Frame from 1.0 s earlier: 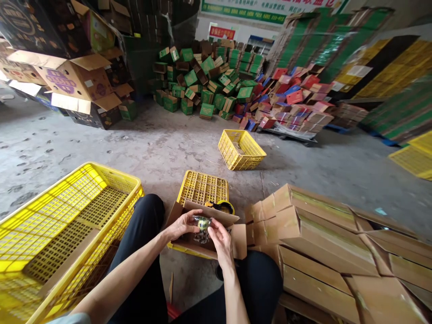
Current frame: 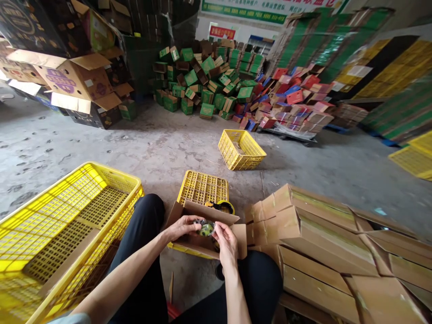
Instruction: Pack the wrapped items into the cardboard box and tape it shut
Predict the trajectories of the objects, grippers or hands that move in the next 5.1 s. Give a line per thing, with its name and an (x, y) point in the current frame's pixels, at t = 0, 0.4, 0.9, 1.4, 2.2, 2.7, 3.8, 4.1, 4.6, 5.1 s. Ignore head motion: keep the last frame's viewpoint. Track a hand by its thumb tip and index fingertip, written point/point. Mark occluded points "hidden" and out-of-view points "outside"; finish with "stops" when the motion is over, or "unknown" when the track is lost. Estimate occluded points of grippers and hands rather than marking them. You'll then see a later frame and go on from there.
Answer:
plastic-wrapped greenish spotted item: (206, 229) (197, 231) (191, 237) stops
plastic-wrapped yellow spotted item: hidden (220, 237) (219, 235) (207, 228) (206, 226) (207, 228) (208, 222) (209, 222) (204, 223) (204, 230)
left hand: (201, 227)/(205, 221) (198, 226)/(195, 227) (198, 230)/(199, 223) (200, 226)/(203, 214) (200, 220)/(201, 220) (202, 237)/(208, 229) (200, 223)/(201, 216) (200, 232)/(206, 218) (200, 226)/(204, 221) (203, 235)/(203, 223)
right hand: (217, 224)/(215, 222) (227, 225)/(224, 225) (216, 239)/(216, 244) (222, 226)/(218, 226) (211, 229)/(212, 220) (215, 224)/(214, 226) (213, 225)/(213, 224) (215, 224)/(213, 225) (209, 225)/(208, 220) (209, 226)/(208, 221)

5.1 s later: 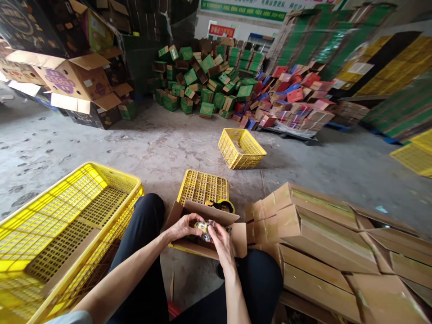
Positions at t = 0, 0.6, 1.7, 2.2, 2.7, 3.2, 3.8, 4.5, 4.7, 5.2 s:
plastic-wrapped yellow spotted item: (205, 229) (209, 224) (205, 221) (205, 223) (202, 220) (201, 228) (202, 223) (206, 221) stops
left hand: (203, 234)/(203, 222) (200, 222)/(202, 217) (200, 221)/(205, 213) (199, 221)/(201, 213) (201, 223)/(204, 214) (197, 213)/(203, 221) (198, 216)/(201, 222) (201, 226)/(204, 215) (201, 223)/(204, 218) (200, 218)/(203, 216)
right hand: (209, 225)/(208, 220) (217, 223)/(214, 221) (213, 226)/(212, 224) (211, 226)/(209, 224) (209, 228)/(205, 224) (213, 224)/(211, 221) (214, 223)/(216, 213) (215, 223)/(213, 220) (216, 222)/(213, 222) (216, 223)/(215, 218)

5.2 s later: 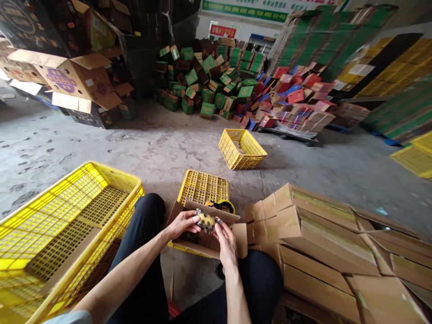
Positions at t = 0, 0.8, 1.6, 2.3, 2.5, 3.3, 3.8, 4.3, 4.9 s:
left hand: (200, 218)/(203, 216) (200, 229)/(204, 210) (199, 227)/(204, 208) (200, 223)/(202, 219) (201, 223)/(204, 215) (201, 226)/(204, 219) (201, 225)/(203, 218) (200, 220)/(197, 220) (198, 213)/(203, 216)
right hand: (216, 223)/(215, 218) (219, 223)/(218, 220) (213, 226)/(214, 224) (205, 230)/(207, 217) (205, 230)/(208, 219) (212, 229)/(212, 220) (219, 223)/(217, 221) (227, 222)/(219, 221) (211, 226)/(213, 218)

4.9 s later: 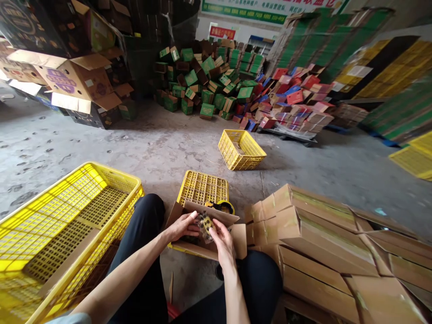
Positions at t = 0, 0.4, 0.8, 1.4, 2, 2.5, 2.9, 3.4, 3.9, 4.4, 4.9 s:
plastic-wrapped yellow spotted item: (205, 227) (194, 228) (195, 229) (193, 236) stops
plastic-wrapped yellow spotted item: hidden (220, 232) (218, 233) (208, 223) (206, 225) (205, 224) (204, 225) (209, 221) (202, 224) (204, 225) (207, 223)
left hand: (197, 213)/(202, 216) (198, 219)/(196, 221) (198, 218)/(195, 221) (199, 225)/(201, 217) (200, 225)/(201, 220) (198, 218)/(197, 220) (198, 217)/(196, 220) (198, 214)/(200, 217) (197, 216)/(199, 215) (199, 226)/(202, 210) (200, 226)/(203, 213)

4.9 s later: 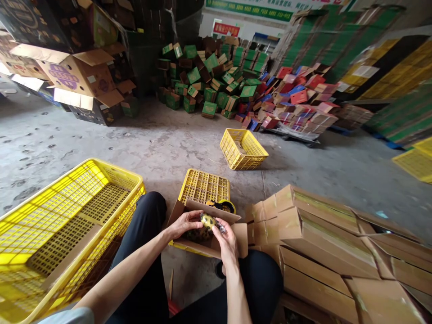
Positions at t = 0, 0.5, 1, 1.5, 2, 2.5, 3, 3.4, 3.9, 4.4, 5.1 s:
left hand: (202, 225)/(205, 212) (202, 223)/(204, 217) (203, 228)/(204, 212) (203, 225)/(206, 217) (203, 226)/(204, 212) (204, 226)/(206, 220) (204, 228)/(208, 220) (203, 228)/(206, 217) (203, 223)/(205, 215) (202, 222)/(203, 216) (200, 215)/(202, 211)

